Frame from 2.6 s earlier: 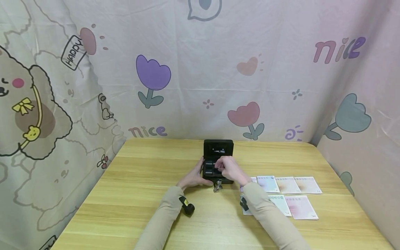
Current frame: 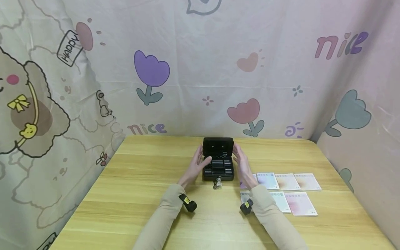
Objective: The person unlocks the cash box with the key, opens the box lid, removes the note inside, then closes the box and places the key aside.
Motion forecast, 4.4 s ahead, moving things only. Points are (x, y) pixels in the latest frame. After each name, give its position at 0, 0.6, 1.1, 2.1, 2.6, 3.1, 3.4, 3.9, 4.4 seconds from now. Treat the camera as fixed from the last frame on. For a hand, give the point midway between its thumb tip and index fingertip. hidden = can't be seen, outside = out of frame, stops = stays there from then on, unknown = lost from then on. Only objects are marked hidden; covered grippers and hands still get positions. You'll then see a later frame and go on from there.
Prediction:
left hand: (202, 151) (197, 157) (197, 163) (203, 163) (203, 163) (200, 163) stops
right hand: (233, 146) (235, 157) (234, 163) (229, 179) (221, 181) (214, 182) stops

